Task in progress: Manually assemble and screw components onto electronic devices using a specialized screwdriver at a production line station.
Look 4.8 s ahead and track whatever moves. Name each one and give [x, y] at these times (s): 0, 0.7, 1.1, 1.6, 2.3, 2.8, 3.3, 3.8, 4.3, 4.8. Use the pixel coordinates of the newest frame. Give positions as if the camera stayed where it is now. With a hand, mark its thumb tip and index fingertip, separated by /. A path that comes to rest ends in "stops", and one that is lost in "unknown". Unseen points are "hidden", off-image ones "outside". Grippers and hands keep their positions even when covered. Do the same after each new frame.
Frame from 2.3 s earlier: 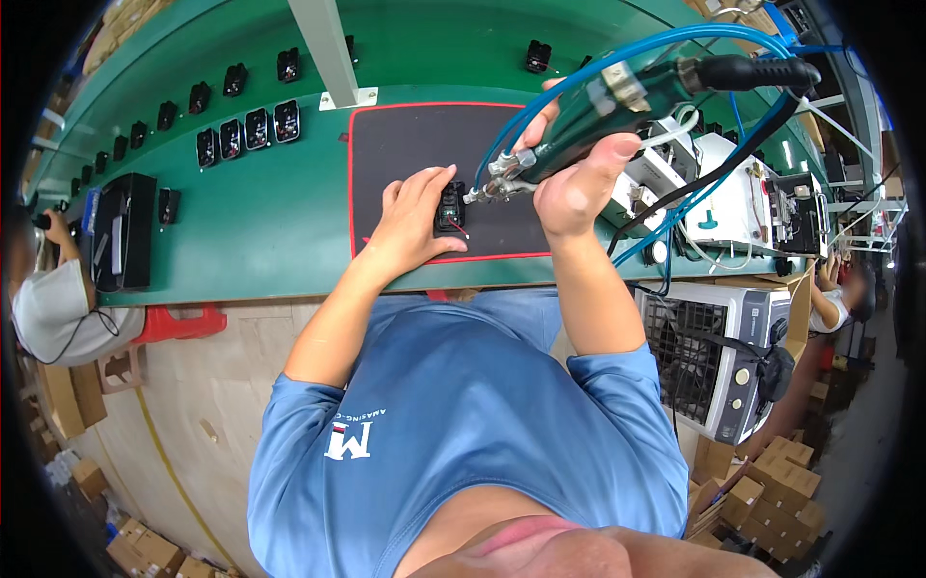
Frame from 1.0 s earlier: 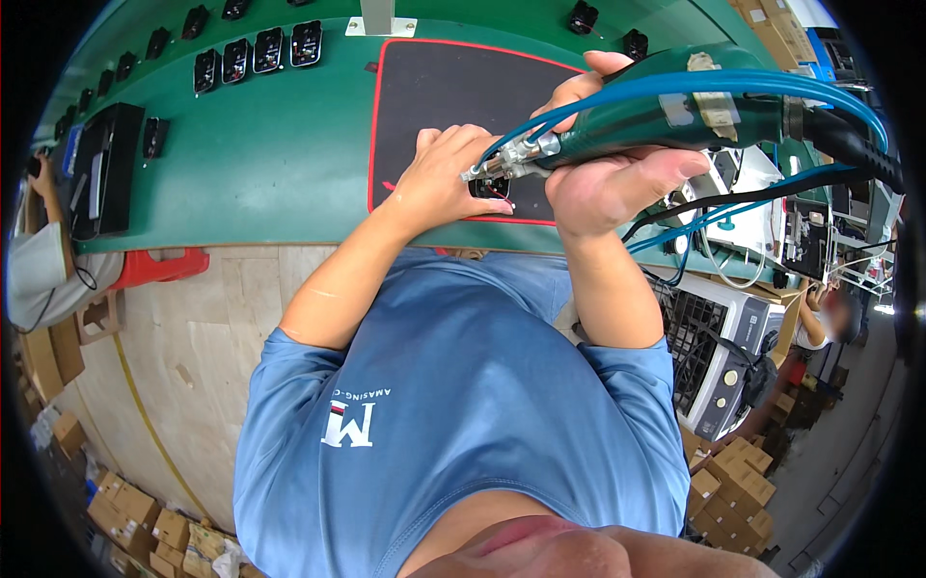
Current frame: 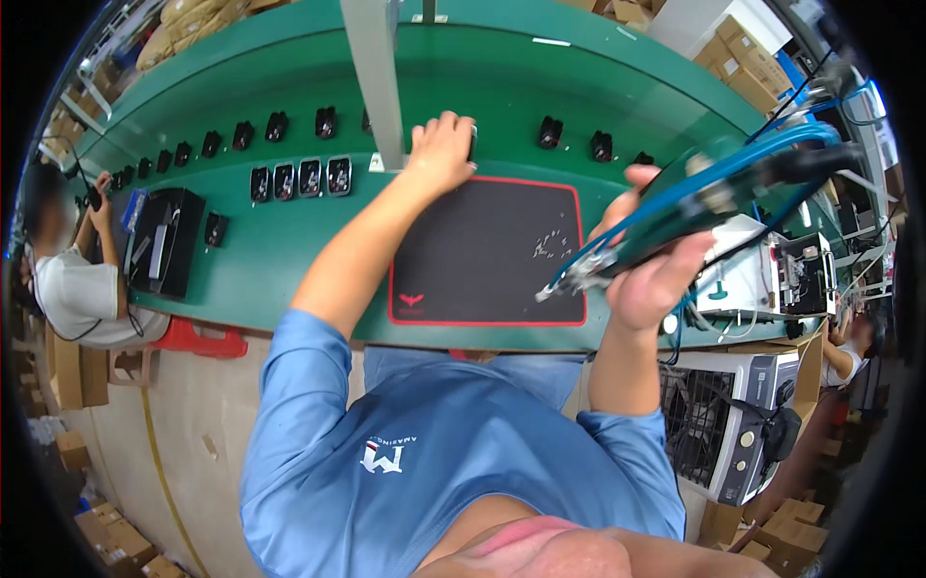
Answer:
green electric screwdriver with blue hoses: [683, 202] [671, 238] [667, 250] [597, 210] [601, 220] [594, 200] [583, 218] [712, 201] [669, 263] [679, 289]
small black device housing: [470, 142] [362, 122] stops
small black device housing: [550, 133] [550, 133] [512, 186] [486, 280] [485, 275] [486, 282] [485, 284] [488, 219] hidden hidden
small black device housing: [602, 146] [602, 146] [602, 146] [602, 146] [602, 146] [602, 146] [602, 146] [602, 146] [602, 146] [572, 142]
left hand: [468, 163]/[468, 124] [515, 156]/[532, 104] [520, 212]/[521, 161] [500, 308]/[497, 252] [503, 308]/[498, 250] [503, 309]/[499, 254] [502, 314]/[497, 258] [484, 243]/[496, 188] [445, 149]/[456, 98] [566, 170]/[562, 124]
right hand: [723, 244]/[640, 168] [680, 276]/[622, 214] [677, 293]/[619, 224] [629, 254]/[542, 179] [625, 267]/[543, 202] [627, 247]/[532, 177] [607, 263]/[525, 199] [746, 264]/[648, 155] [676, 303]/[614, 238] [682, 330]/[633, 264]

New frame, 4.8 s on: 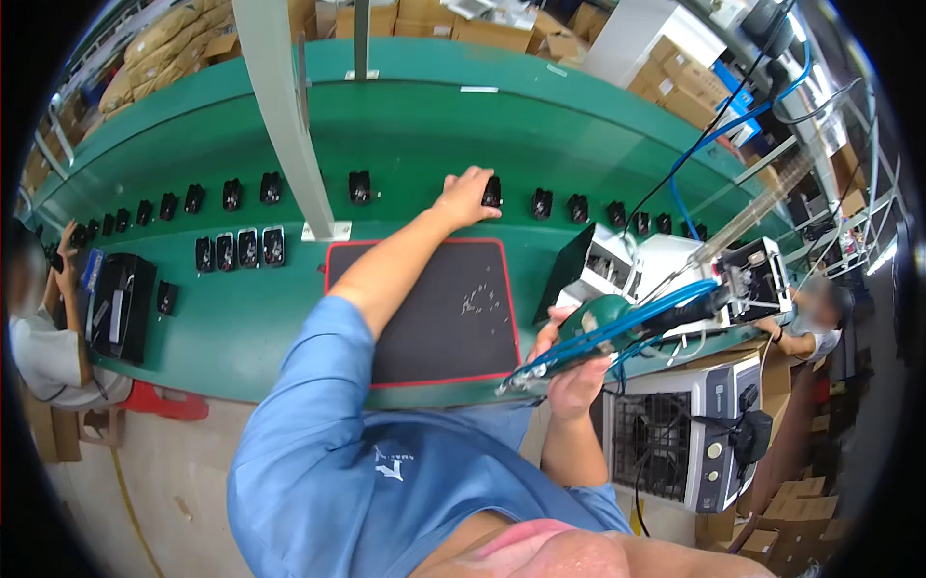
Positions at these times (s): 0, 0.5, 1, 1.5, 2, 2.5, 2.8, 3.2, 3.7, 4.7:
green electric screwdriver with blue hoses: [605, 327] [520, 253] [514, 273] [509, 275] [556, 253] [482, 268] [482, 272] [587, 239] [591, 310] [532, 254]
small black device housing: [492, 192] [414, 334] [407, 340] [408, 339] [411, 338] [410, 342] [409, 343] [415, 326] [393, 179] [363, 182]
small black device housing: [541, 202] [541, 202] [541, 202] [541, 202] [541, 202] [541, 202] [541, 202] [541, 202] [541, 202] [414, 329]
left hand: [496, 218]/[490, 172] [434, 356]/[426, 303] [437, 364]/[429, 306] [437, 363]/[428, 306] [436, 366]/[428, 309] [438, 364]/[428, 309] [439, 365]/[428, 312] [431, 350]/[432, 298] [393, 200]/[393, 158] [431, 361]/[417, 305]
right hand: [609, 368]/[558, 307] [546, 296]/[466, 223] [545, 323]/[463, 245] [532, 323]/[461, 250] [589, 314]/[475, 215] [512, 312]/[437, 252] [509, 316]/[440, 256] [635, 293]/[512, 203] [613, 351]/[544, 290] [569, 303]/[470, 235]

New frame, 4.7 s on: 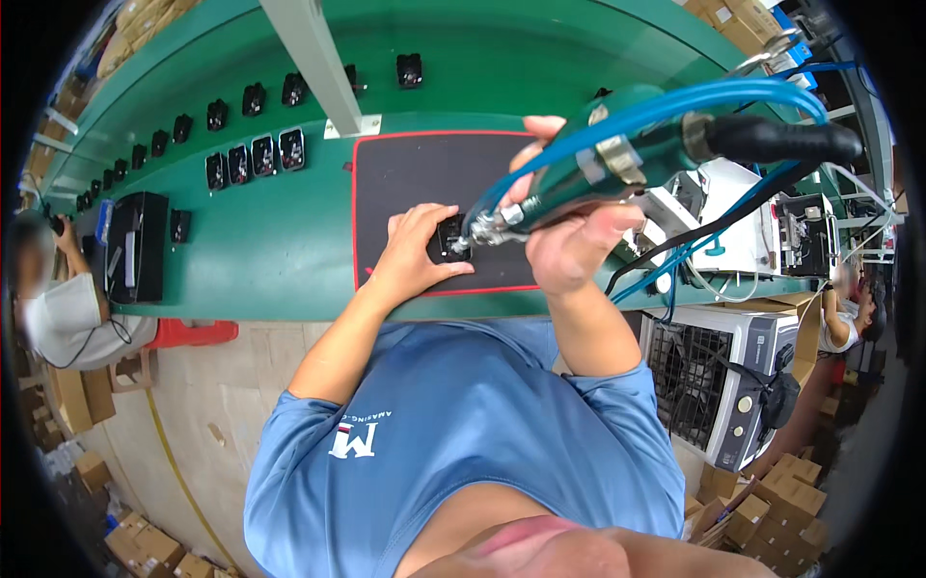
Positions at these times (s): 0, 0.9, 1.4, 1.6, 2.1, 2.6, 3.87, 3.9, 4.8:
green electric screwdriver with blue hoses: [608, 162] [558, 173] [547, 173] [545, 173] [653, 135] [558, 165] [714, 148] [714, 151] [730, 166]
left hand: [468, 272]/[455, 209] [471, 274]/[459, 211] [475, 277]/[464, 215] [473, 278]/[463, 218] [476, 276]/[468, 216] [472, 279]/[464, 219] [502, 181]/[518, 186] [504, 182]/[519, 186] [517, 190]/[531, 194]
right hand: [652, 231]/[526, 130] [617, 231]/[513, 131] [592, 233]/[479, 164] [585, 232]/[482, 171] [724, 233]/[551, 77] [603, 226]/[490, 137] [753, 217]/[654, 83] [752, 217]/[658, 85] [756, 230]/[676, 107]

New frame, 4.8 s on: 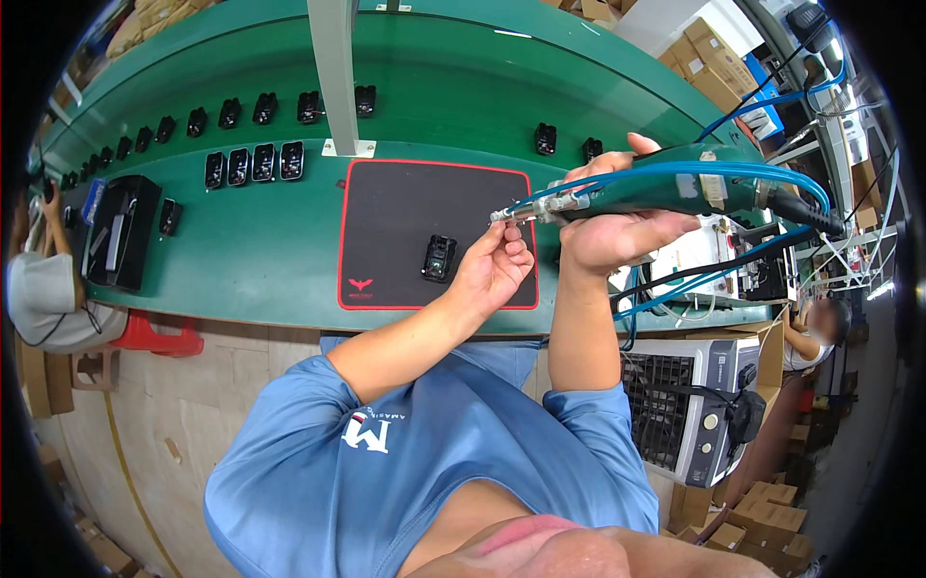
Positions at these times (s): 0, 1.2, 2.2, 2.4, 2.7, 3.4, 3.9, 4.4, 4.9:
green electric screwdriver with blue hoses: [680, 182] [681, 209] [684, 226] [682, 229] [693, 227] [682, 219] [647, 213] [570, 192] [620, 172]
left hand: [494, 218]/[507, 222] [494, 223]/[506, 227] [506, 232]/[510, 235] [502, 235]/[506, 237] [502, 230]/[508, 235] [505, 238]/[507, 237] [417, 212]/[411, 209] [453, 284]/[436, 219] [458, 305]/[455, 245]
right hand: [704, 230]/[636, 139] [704, 256]/[632, 150] [713, 278]/[646, 163] [707, 283]/[641, 167] [716, 283]/[652, 163] [712, 270]/[646, 167] [677, 260]/[620, 171] [604, 242]/[549, 152] [723, 200]/[576, 112]

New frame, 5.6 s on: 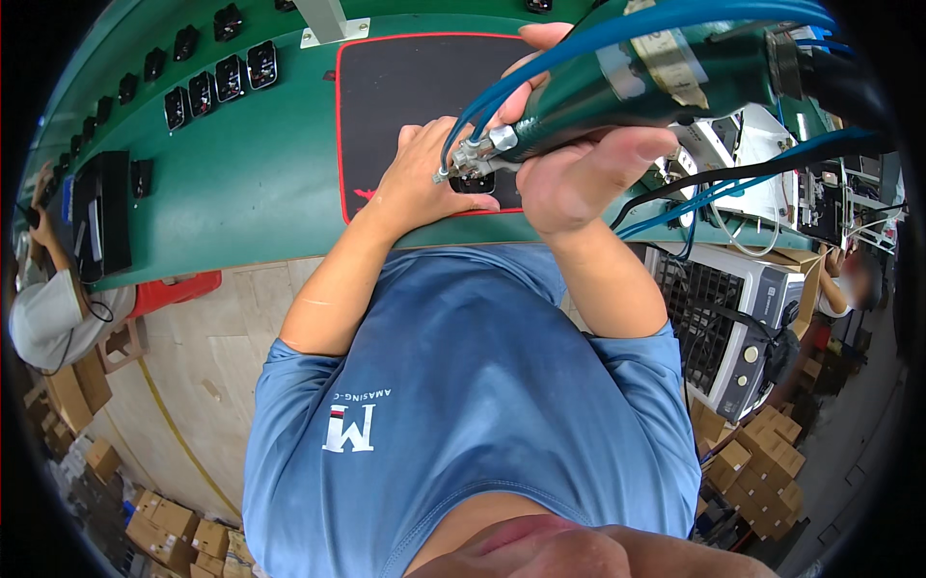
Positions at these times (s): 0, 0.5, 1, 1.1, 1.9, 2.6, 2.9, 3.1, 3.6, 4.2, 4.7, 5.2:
green electric screwdriver with blue hoses: [637, 75] [816, 109] [695, 167] [702, 170] [711, 113] [652, 97] [641, 99] [648, 102] [788, 102] [617, 80] [606, 73] [697, 141]
small black device housing: [472, 172] [473, 144] [422, 70] [415, 61] outside stops
small black device housing: outside outside outside outside [476, 153] [454, 166] [454, 164] [454, 163] [459, 166] [458, 172] [459, 173] [396, 43]
left hand: [491, 209]/[480, 133] [492, 181]/[484, 107] outside outside [476, 189]/[479, 111] [479, 197]/[466, 163] [480, 198]/[463, 167] [481, 198]/[462, 167] [478, 200]/[464, 144] [478, 201]/[468, 131] [474, 198]/[465, 128] outside
right hand: [711, 177]/[532, 33] [867, 248]/outside [718, 223]/[632, 125] [719, 229]/[637, 129] [733, 197]/[621, 49] [703, 192]/[551, 47] [691, 188]/[548, 50] [690, 197]/[541, 63] [828, 245]/outside [671, 165]/[524, 50] [673, 143]/[514, 28] [721, 194]/[636, 95]

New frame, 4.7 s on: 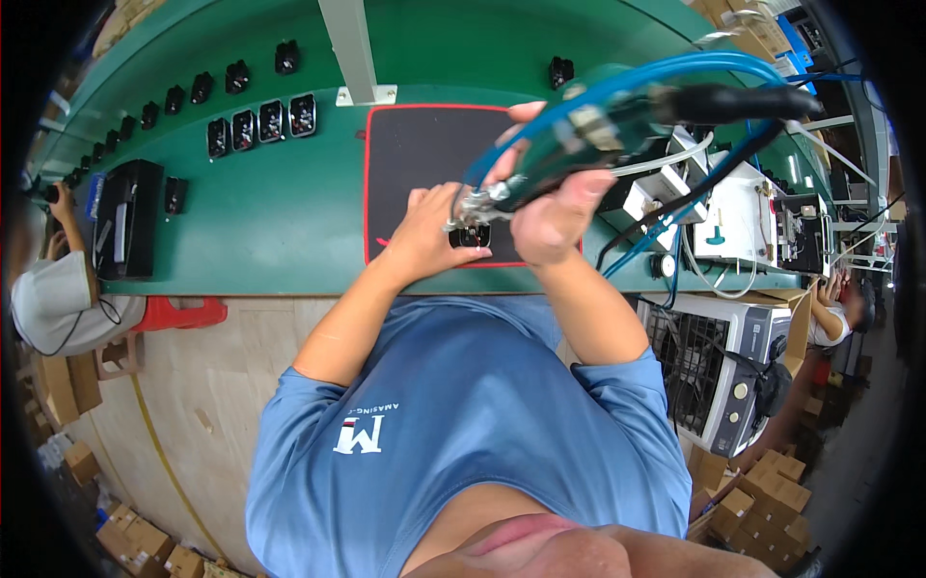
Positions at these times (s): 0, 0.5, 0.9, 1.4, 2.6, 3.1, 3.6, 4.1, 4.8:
green electric screwdriver with blue hoses: [582, 144] [661, 192] [661, 216] [665, 226] [606, 159] [695, 151] [584, 148] [701, 122] [684, 214]
small black device housing: [469, 228] [425, 113] [394, 38] stops
small black device housing: [560, 72] [560, 72] [560, 72] [531, 110] [470, 218] [473, 220] [467, 224] [478, 221] [464, 38]
left hand: [480, 254]/[474, 192] [428, 59]/[441, 27] [479, 77]/[485, 23] [519, 144]/[518, 87] [482, 254]/[479, 188] [482, 255]/[480, 192] [483, 255]/[477, 196] [481, 250]/[477, 187] [442, 76]/[446, 28]
right hand: [628, 192]/[517, 110] [680, 231]/[612, 160] [676, 254]/[617, 183] [680, 263]/[622, 188] [644, 217]/[539, 134] [725, 235]/[577, 86] [622, 210]/[521, 119] [748, 198]/[614, 56] [700, 257]/[636, 174]

